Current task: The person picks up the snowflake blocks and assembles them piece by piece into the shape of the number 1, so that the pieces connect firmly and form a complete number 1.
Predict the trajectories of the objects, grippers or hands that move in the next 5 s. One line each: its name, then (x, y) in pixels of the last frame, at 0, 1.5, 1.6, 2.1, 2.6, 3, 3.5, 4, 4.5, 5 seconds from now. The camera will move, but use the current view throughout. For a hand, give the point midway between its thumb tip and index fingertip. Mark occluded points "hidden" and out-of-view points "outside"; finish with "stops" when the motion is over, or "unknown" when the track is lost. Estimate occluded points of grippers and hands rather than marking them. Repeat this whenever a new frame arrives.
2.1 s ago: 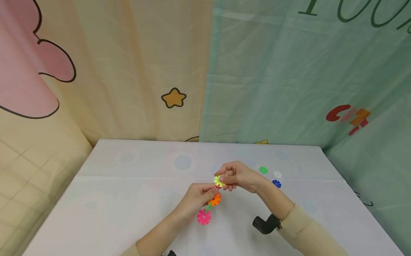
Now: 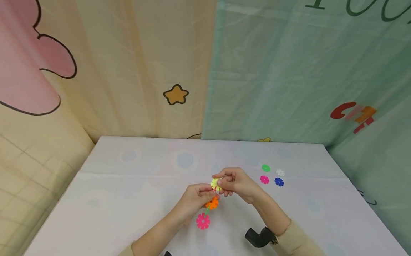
left hand: (217, 194) (214, 187) (214, 187) (214, 186) (213, 185) stops
right hand: (214, 182) (212, 185) (212, 185) (214, 184) (230, 181) (253, 180) (274, 178) (286, 181) (282, 183) (281, 184)

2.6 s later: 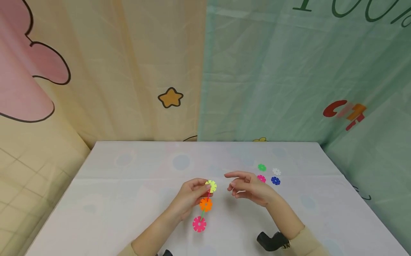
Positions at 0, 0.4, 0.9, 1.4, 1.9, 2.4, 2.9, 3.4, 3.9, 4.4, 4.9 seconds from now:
blue snowflake block: (275, 181) (275, 181) (275, 181) (275, 181) (276, 182) (276, 182) (272, 178) (255, 176) (239, 176) (226, 179) (220, 178)
right hand: (227, 181) (249, 179) (270, 177) (282, 179) (278, 182) (277, 183) (273, 178) (255, 174) (238, 173) (225, 177) (218, 176)

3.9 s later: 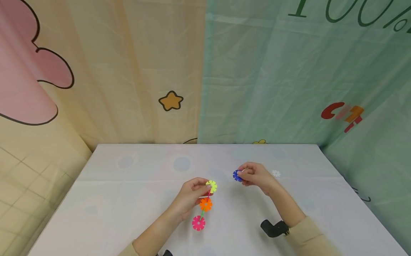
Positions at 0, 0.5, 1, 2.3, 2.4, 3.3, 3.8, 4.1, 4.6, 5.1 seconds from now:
pink, green and orange snowflake block chain: (205, 207) (206, 208) (206, 208) (205, 206) (205, 205) (206, 209) stops
yellow snowflake block: (211, 186) (213, 188) (214, 188) (214, 187) (213, 187) (218, 191) (217, 193) (216, 194) (216, 194) (212, 192)
blue snowflake block: (238, 176) (224, 178) (218, 178) (215, 177) (214, 178) (219, 181) (218, 183) (217, 184) (218, 183) (214, 180)
left hand: (210, 186) (212, 187) (212, 187) (210, 185) (211, 185) (216, 187) (219, 187) (218, 185) (219, 187) (215, 182)
right hand: (237, 175) (224, 178) (218, 177) (213, 177) (213, 178) (217, 182) (216, 183) (215, 184) (216, 183) (227, 177)

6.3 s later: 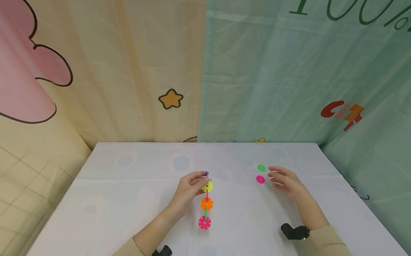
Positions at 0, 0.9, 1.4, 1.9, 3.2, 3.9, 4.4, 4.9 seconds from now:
white snowflake block: (276, 172) (276, 172) (275, 172) (275, 171) (252, 167) (224, 165) (213, 166) (210, 168)
right hand: (269, 171) (281, 172) (276, 171) (274, 173) (251, 164) (222, 163) (211, 163) (207, 164)

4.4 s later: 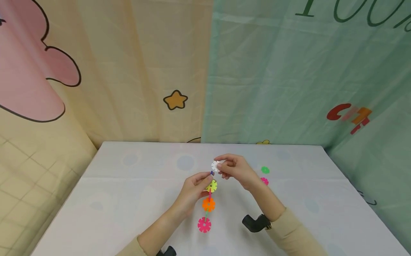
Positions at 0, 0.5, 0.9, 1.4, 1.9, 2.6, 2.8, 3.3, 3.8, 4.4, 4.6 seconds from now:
blue snowflake block: (213, 174) (212, 175) (212, 176) (211, 177) (211, 178) (211, 177) (212, 177) (210, 181) stops
white snowflake block: (216, 166) (213, 168) (212, 170) (211, 171) stops
right hand: (215, 164) (210, 165) (208, 166) (207, 168) (209, 169) (211, 170) (212, 170) (211, 172) (210, 172) (211, 172) (216, 172)

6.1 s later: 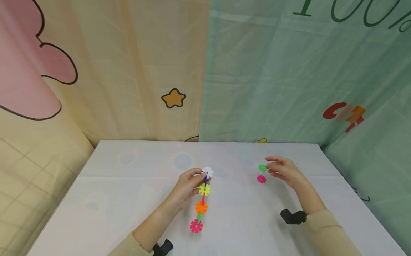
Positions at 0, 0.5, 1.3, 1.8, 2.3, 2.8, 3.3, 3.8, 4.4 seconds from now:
green snowflake block: (263, 168) (263, 168) (261, 166) (261, 167) (256, 167) (242, 165) (225, 164) (218, 165) (216, 164)
right hand: (267, 162) (269, 168) (262, 169) (262, 170) (257, 165) (243, 164) (225, 164) (218, 166) (215, 165)

